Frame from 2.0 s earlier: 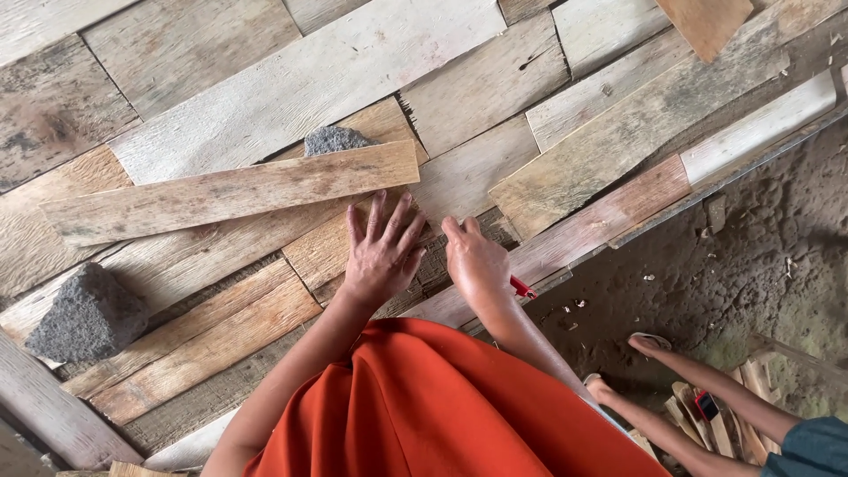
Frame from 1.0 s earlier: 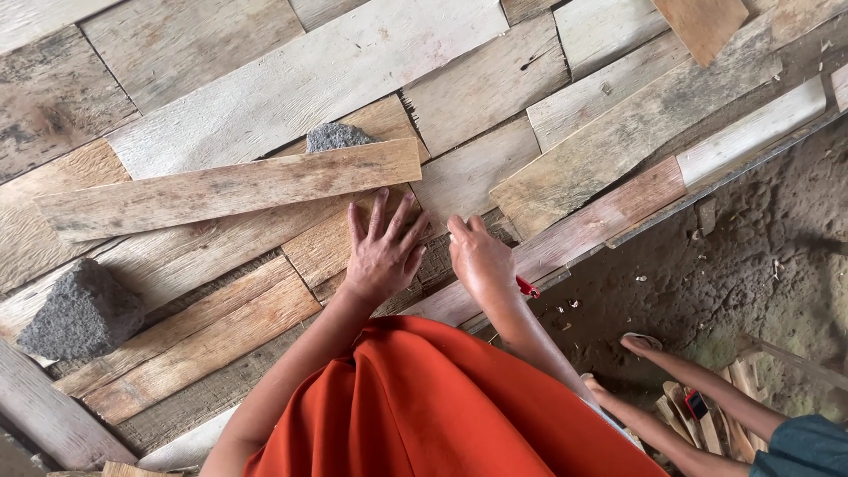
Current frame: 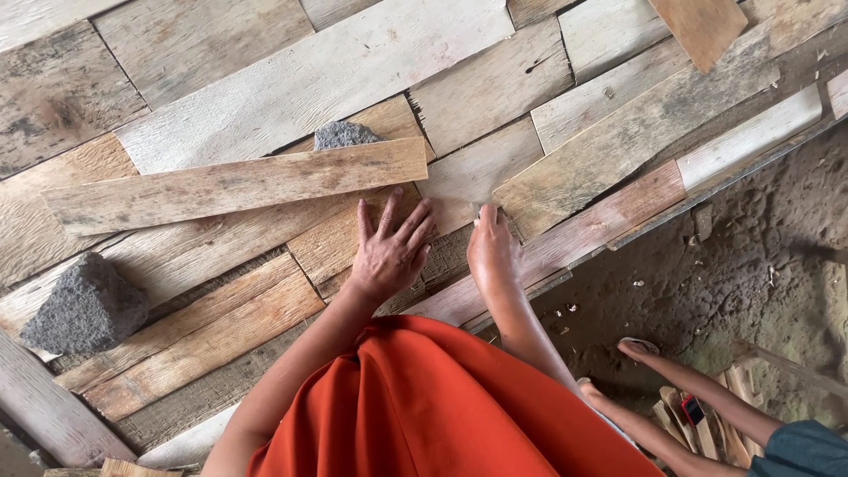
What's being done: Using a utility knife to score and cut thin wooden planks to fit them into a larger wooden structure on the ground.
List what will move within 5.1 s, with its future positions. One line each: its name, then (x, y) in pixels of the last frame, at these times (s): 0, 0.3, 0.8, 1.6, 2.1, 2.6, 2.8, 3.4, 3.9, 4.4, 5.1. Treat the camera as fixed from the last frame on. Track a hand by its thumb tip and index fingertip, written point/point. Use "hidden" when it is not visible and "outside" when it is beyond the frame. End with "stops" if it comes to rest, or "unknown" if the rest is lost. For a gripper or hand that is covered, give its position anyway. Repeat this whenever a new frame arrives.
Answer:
red utility knife: (493, 232) (492, 230) (493, 233) (522, 281) (470, 233) (460, 227) (462, 227) (464, 228) (369, 258) (377, 302) (377, 309)
left hand: (424, 248)/(434, 213) (425, 248)/(437, 213) (425, 248)/(436, 215) (424, 251)/(438, 215) (430, 252)/(435, 213) (369, 264)/(345, 226) (371, 266)/(349, 228) (376, 269)/(350, 230) (312, 311)/(258, 289) (280, 324)/(221, 310) (275, 321)/(221, 303)
right hand: (481, 225)/(483, 218) (480, 222)/(483, 215) (481, 220)/(485, 214) (462, 241)/(458, 232) (465, 235)/(469, 225) (443, 233)/(455, 226) (443, 233)/(456, 228) (446, 233)/(458, 226) (370, 265)/(368, 255) (302, 303)/(300, 293) (303, 300)/(302, 291)

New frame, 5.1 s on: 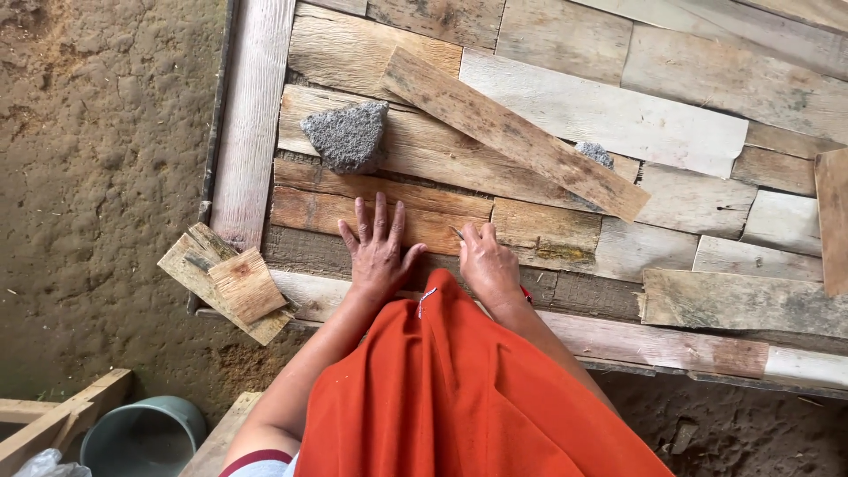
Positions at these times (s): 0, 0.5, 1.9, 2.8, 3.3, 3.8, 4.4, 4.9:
red utility knife: (523, 291) (505, 263) (494, 257) (509, 276) (508, 276) (533, 286) (533, 283) (495, 221)
left hand: (424, 249)/(402, 206) (398, 223)/(367, 187) (413, 256)/(384, 195) (412, 252)/(386, 197) (412, 245)/(394, 199) (414, 247)/(396, 198) (414, 247)/(405, 204) (414, 246)/(403, 202)
right hand: (466, 247)/(470, 241) (444, 226)/(448, 218) (434, 217)/(436, 207) (455, 226)/(457, 218) (459, 224)/(461, 211) (489, 226)/(490, 218) stops

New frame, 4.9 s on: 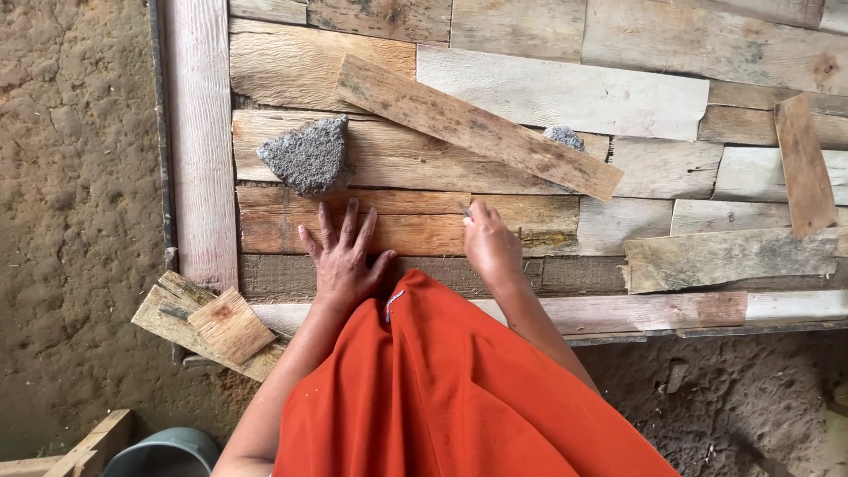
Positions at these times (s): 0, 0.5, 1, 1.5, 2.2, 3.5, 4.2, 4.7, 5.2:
red utility knife: (472, 217) (486, 225) (484, 224) (484, 226) (517, 270) (457, 220) (456, 220) (494, 216) (501, 234)
left hand: (393, 255)/(375, 212) (415, 238)/(406, 199) (413, 239)/(406, 200) (415, 240)/(406, 200) (415, 240)/(406, 200) (368, 242)/(314, 200) (366, 243)/(314, 199) (381, 243)/(351, 208) (440, 250)/(432, 204)
right hand: (473, 220)/(472, 216) (484, 226)/(487, 223) (477, 227)/(481, 208) (476, 231)/(484, 217) (455, 230)/(460, 196) (439, 234)/(459, 199) (439, 234)/(459, 201) (487, 218)/(489, 201) (499, 249)/(503, 221)

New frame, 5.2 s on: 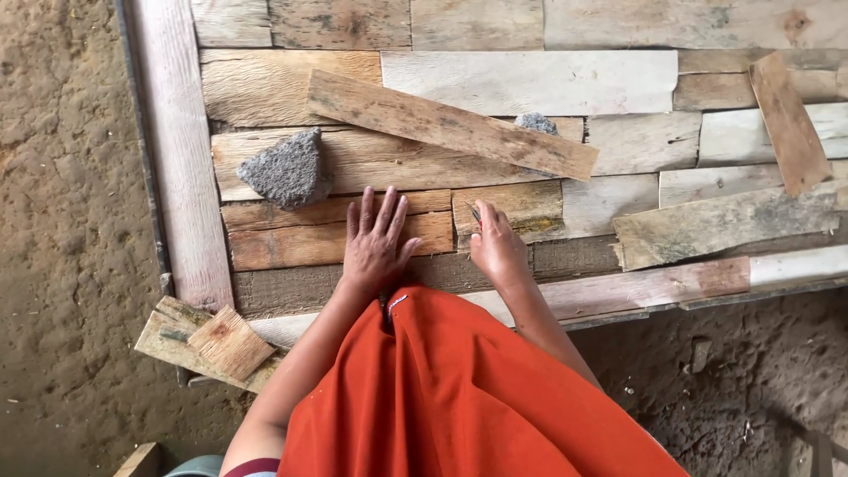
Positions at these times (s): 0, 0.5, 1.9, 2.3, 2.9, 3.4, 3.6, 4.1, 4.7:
red utility knife: (478, 219) (507, 233) (474, 234) (470, 233) (472, 233) (474, 230) (478, 215) stops
left hand: (420, 243)/(405, 199) (451, 244)/(440, 200) (441, 221)/(434, 193) stops
right hand: (478, 234)/(479, 206) (500, 233)/(502, 225) (471, 240)/(477, 238) (468, 238)/(474, 237) (469, 238)/(474, 238) (470, 236)/(475, 235) (474, 221)/(478, 221) (467, 219)/(472, 219) (471, 216)/(474, 212)

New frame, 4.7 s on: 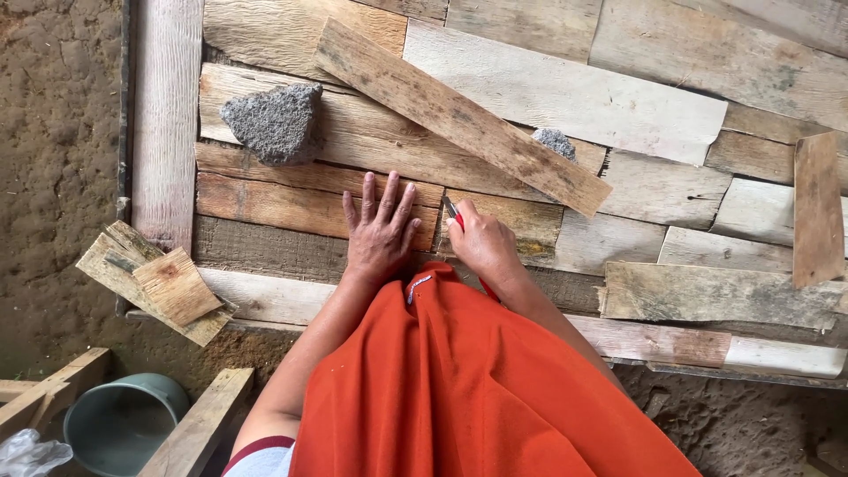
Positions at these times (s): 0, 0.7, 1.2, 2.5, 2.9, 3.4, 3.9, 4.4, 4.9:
red utility knife: (458, 221) (464, 225) (470, 228) (488, 250) (491, 252) (521, 246) (539, 255) stops
left hand: (419, 220)/(415, 185) (418, 218)/(411, 184) (417, 218)/(412, 185) (448, 240)/(446, 195) (448, 240)/(448, 196) stops
right hand: (451, 226)/(456, 222) (455, 228)/(462, 224) (461, 232)/(468, 227) (483, 257)/(490, 254) (486, 256)/(492, 254) (516, 251)/(519, 251) (532, 252)/(535, 255) stops

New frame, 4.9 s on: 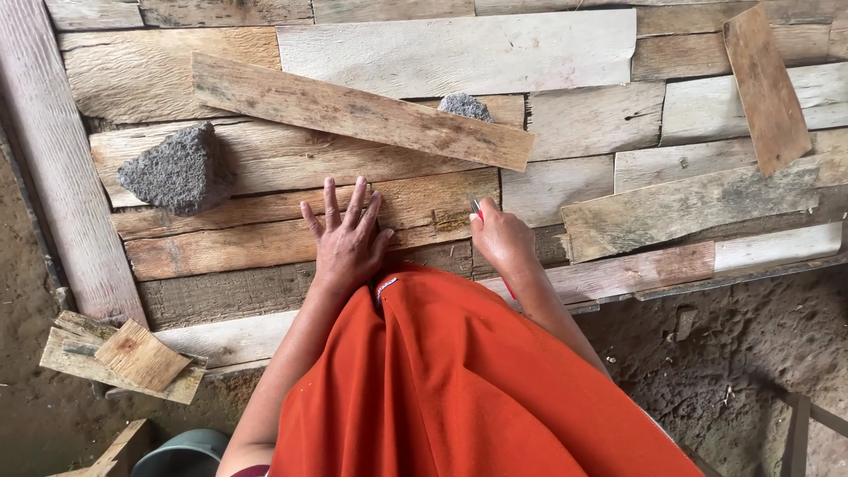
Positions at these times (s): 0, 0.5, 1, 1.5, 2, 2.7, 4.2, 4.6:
red utility knife: (481, 217) (480, 215) (481, 215) (530, 218) (532, 218) (576, 186) (243, 318) (213, 360)
small stack of wood veneer offcuts: (127, 358) (127, 358) (127, 358) (127, 358) (127, 358) (127, 358) (201, 347) (181, 375)
left hand: (390, 233)/(380, 194) (389, 233)/(383, 193) (413, 238)/(446, 207) (462, 209)/(460, 203) (474, 212)/(493, 181) (462, 221)/(490, 193) (212, 371)/(159, 371) (186, 374)/(172, 358)
right hand: (477, 222)/(482, 221) (477, 221)/(480, 220) (477, 220)/(481, 219) (521, 215)/(526, 218) (526, 219)/(529, 221) (556, 174)/(559, 173) (233, 338)/(241, 318) (197, 394)/(200, 373)

